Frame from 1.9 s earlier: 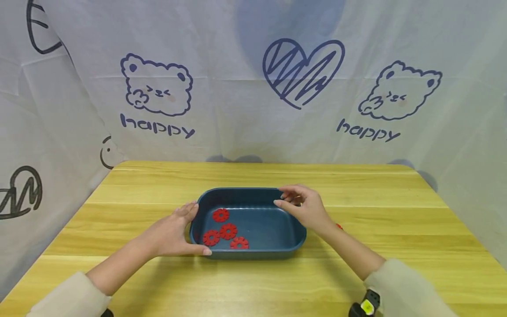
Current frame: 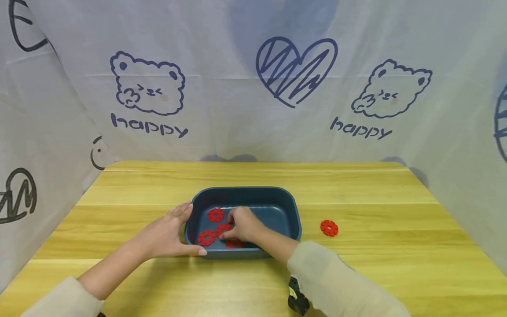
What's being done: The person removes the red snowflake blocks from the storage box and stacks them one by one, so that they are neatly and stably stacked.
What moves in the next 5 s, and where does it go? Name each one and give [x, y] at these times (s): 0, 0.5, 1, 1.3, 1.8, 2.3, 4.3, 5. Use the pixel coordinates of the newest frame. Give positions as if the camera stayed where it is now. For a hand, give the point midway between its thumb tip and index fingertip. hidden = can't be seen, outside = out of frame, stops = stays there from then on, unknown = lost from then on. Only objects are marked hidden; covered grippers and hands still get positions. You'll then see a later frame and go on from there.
red snowflake block: [223, 232] [224, 232] [224, 231] [225, 232] [225, 231] [232, 221] [291, 206] [315, 209]
right hand: [224, 229] [225, 229] [226, 228] [227, 228] [228, 226] [235, 217] [291, 207] [313, 211]

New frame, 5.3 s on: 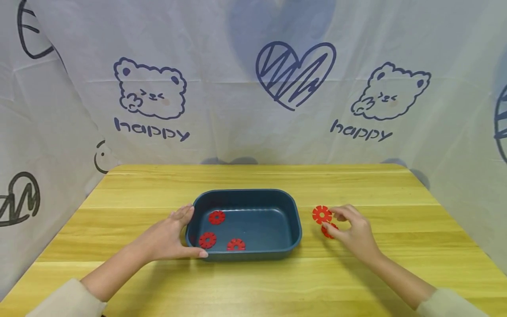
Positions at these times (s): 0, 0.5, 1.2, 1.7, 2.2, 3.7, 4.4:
red snowflake block: [322, 215] [329, 223] [330, 228] stops
right hand: [320, 216] [327, 223] [328, 228] [327, 227] [327, 227] [328, 200] [305, 191]

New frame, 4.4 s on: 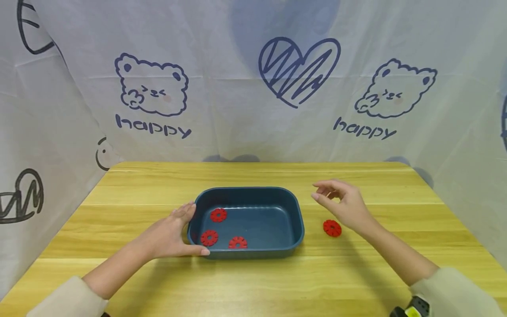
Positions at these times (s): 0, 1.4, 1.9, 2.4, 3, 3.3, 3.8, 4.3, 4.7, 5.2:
red snowflake block: [238, 244] [238, 244] [238, 244] [238, 243] [239, 244] [239, 243] [244, 239] [249, 234] [254, 227] [262, 220]
right hand: [308, 189] [250, 208] [237, 231] [242, 239] [243, 239] [244, 238] [247, 233] [251, 227] [256, 222] [265, 217]

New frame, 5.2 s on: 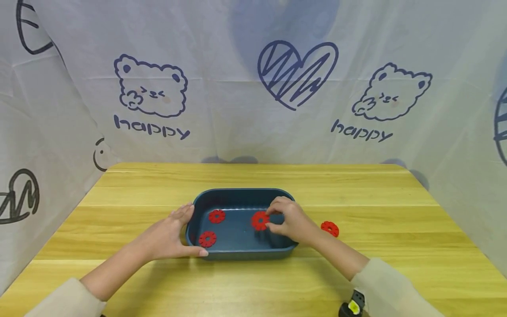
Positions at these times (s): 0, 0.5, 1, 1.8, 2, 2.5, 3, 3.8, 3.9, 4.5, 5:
red snowflake block: [261, 221] [274, 215] [288, 211] [315, 213] [320, 215] [329, 220] [331, 225] stops
right hand: [263, 218] [277, 215] [289, 212] [315, 215] [321, 216] [330, 220] [331, 226] stops

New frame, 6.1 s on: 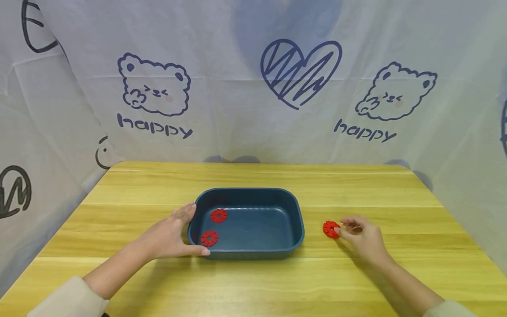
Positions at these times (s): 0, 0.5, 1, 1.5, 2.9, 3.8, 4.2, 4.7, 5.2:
right hand: [331, 222] [310, 201] [285, 196] [261, 198] [210, 222] [214, 234] stops

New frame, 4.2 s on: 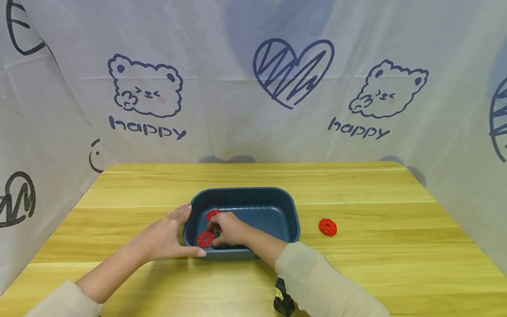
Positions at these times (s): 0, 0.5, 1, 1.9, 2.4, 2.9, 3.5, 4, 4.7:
red snowflake block: [206, 240] [204, 240] [206, 241] [222, 233] [229, 230] [244, 219] [258, 213] [270, 212] [290, 209]
right hand: [210, 234] [210, 235] [210, 236] [225, 228] [232, 226] [245, 217] [260, 213] [271, 211] [290, 209]

